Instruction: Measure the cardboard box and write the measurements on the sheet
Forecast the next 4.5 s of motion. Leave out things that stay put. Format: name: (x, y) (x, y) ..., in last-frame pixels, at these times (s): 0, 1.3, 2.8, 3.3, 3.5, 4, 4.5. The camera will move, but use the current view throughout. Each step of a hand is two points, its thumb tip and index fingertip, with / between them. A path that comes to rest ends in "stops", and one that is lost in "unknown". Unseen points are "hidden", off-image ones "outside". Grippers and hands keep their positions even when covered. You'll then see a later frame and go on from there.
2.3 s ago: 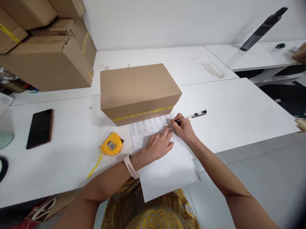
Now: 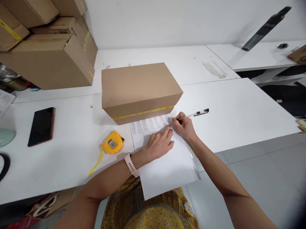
black and white pen: (193, 114) (194, 114) (172, 124) stops
yellow tape measure: (112, 143) (112, 143) (112, 143) (114, 145) (112, 147) (149, 204) (142, 198)
right hand: (172, 119)/(177, 122) (174, 119)/(179, 122) (175, 123)/(170, 117) (114, 157)/(104, 142) (110, 159)/(104, 144) (166, 197)/(138, 188) (149, 207)/(141, 205)

